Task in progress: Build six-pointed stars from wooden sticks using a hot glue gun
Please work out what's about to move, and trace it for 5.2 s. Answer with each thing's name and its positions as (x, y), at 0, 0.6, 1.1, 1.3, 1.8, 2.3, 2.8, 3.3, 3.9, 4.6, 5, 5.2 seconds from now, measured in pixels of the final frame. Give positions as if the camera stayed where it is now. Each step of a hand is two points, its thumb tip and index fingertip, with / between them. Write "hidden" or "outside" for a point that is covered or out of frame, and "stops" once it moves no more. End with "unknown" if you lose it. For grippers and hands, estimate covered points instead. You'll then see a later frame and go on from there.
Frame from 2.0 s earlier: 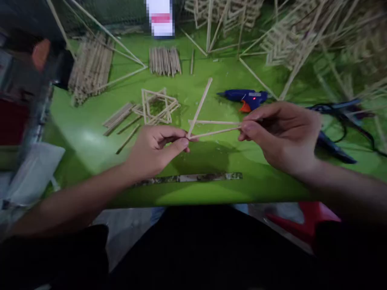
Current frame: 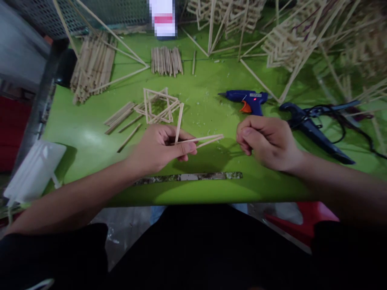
wooden stick triangle: (193, 136) (191, 133) (191, 132) (194, 139) (205, 147) (205, 140) (206, 139) (207, 140) (207, 140) (207, 139) (204, 135) (202, 135)
left hand: (199, 146)/(197, 147) (197, 142)/(194, 143) (197, 141)/(194, 142) (200, 148)/(197, 147) (204, 159)/(204, 153) (203, 155)/(202, 134) (200, 155)/(202, 140) (200, 154)/(202, 140) (201, 154)/(194, 151) (201, 155)/(194, 153) (199, 150)/(192, 149) (198, 150)/(191, 148)
right hand: (238, 129)/(244, 147) (232, 129)/(239, 136) (230, 133)/(255, 146) (224, 139)/(238, 146) (214, 158)/(216, 161) (222, 148)/(228, 154) (222, 149)/(226, 155) (222, 149)/(225, 156) (219, 154)/(226, 156) (218, 152)/(225, 155) (229, 145)/(223, 148) (226, 147)/(223, 148)

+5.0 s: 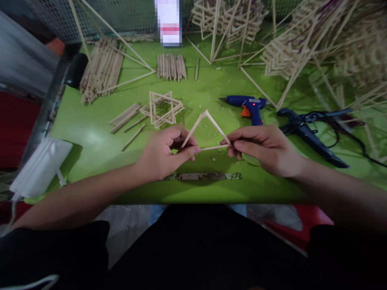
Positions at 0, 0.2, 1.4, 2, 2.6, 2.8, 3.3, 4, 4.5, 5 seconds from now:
wooden stick triangle: (206, 135) (204, 135) (207, 134) (200, 147) (198, 148) (197, 148) (195, 147) (195, 148) (196, 146) (195, 153)
left hand: (201, 150)/(194, 148) (200, 150)/(194, 148) (190, 141)/(199, 141) (203, 172)/(217, 139) (203, 148)/(214, 144) (201, 146)/(212, 146) (202, 150)/(211, 144) (211, 156)/(216, 149) (205, 150)/(213, 145) (203, 153)/(213, 148)
right hand: (229, 146)/(224, 149) (226, 147)/(223, 148) (227, 142)/(225, 149) (224, 151)/(222, 157) (225, 153)/(223, 159) (223, 152)/(220, 158) (221, 153)/(219, 158) (219, 155)/(216, 158) (241, 123)/(266, 125) (242, 114)/(263, 121)

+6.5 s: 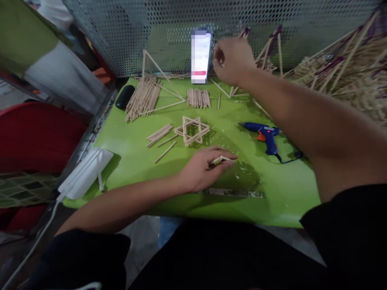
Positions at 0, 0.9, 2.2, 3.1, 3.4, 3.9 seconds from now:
wooden stick triangle: (222, 160) (220, 160) (221, 162) (218, 170) (222, 173) (217, 175)
left hand: (232, 162)/(237, 162) (240, 167)/(225, 172) (239, 170)/(228, 173) (236, 187)/(230, 181) (223, 181)/(231, 169) (231, 158)/(226, 161)
right hand: (216, 61)/(217, 60) (224, 160)/(220, 162) (226, 162)/(223, 165) (223, 169)/(222, 170) (230, 170)/(229, 172) (235, 177)/(229, 179)

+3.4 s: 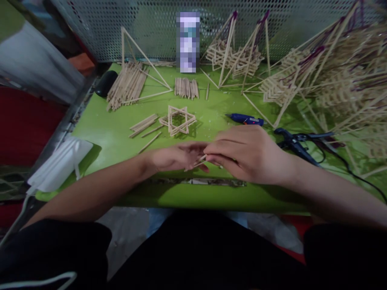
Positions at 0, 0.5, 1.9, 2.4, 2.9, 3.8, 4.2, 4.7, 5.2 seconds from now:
wooden stick triangle: (201, 161) (197, 164) (211, 138) (210, 134) (213, 126) (215, 135) (219, 137) (214, 136) (216, 135)
left hand: (202, 169)/(211, 157) (214, 147)/(209, 151) (196, 121)/(192, 126) (190, 121)/(190, 123) (190, 121)/(188, 123) (197, 124)/(195, 126) (199, 124)/(196, 125) (201, 128)/(200, 127) (201, 129)/(202, 128)
right hand: (208, 157)/(209, 160) (211, 163)/(206, 166) (187, 78)/(194, 81) (209, 81)/(211, 81) (211, 153)/(214, 146) (211, 155)/(215, 157) (232, 142)/(233, 127) (230, 140)/(225, 138) (231, 135)/(228, 137)

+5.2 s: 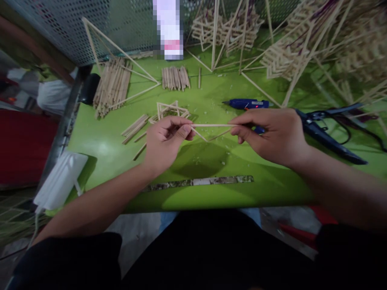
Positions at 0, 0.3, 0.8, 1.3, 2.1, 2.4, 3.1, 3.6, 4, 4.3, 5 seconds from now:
left hand: (193, 127)/(194, 124) (192, 128)/(193, 125) (191, 126)/(192, 126) (190, 125)/(190, 125) (192, 125)/(191, 125) (191, 126)/(191, 125) (190, 126)/(190, 125) (189, 127)/(190, 126) (185, 124)/(187, 125) (181, 118)/(179, 127) (189, 125)/(189, 127)
right hand: (229, 129)/(226, 130) (227, 128)/(225, 130) (228, 130)/(221, 130) (248, 121)/(260, 120) (225, 129)/(228, 131) (227, 131)/(228, 132) (228, 128)/(226, 132) (231, 128)/(225, 134) (229, 130)/(227, 135) (231, 128)/(228, 133) (244, 127)/(237, 120)

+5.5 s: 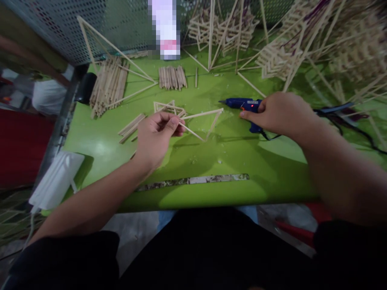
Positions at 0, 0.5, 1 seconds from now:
blue hot glue gun: (247, 106) (262, 73) (297, 48)
right hand: (238, 118)/(263, 120) (263, 87)/(276, 85) (288, 70)/(265, 87)

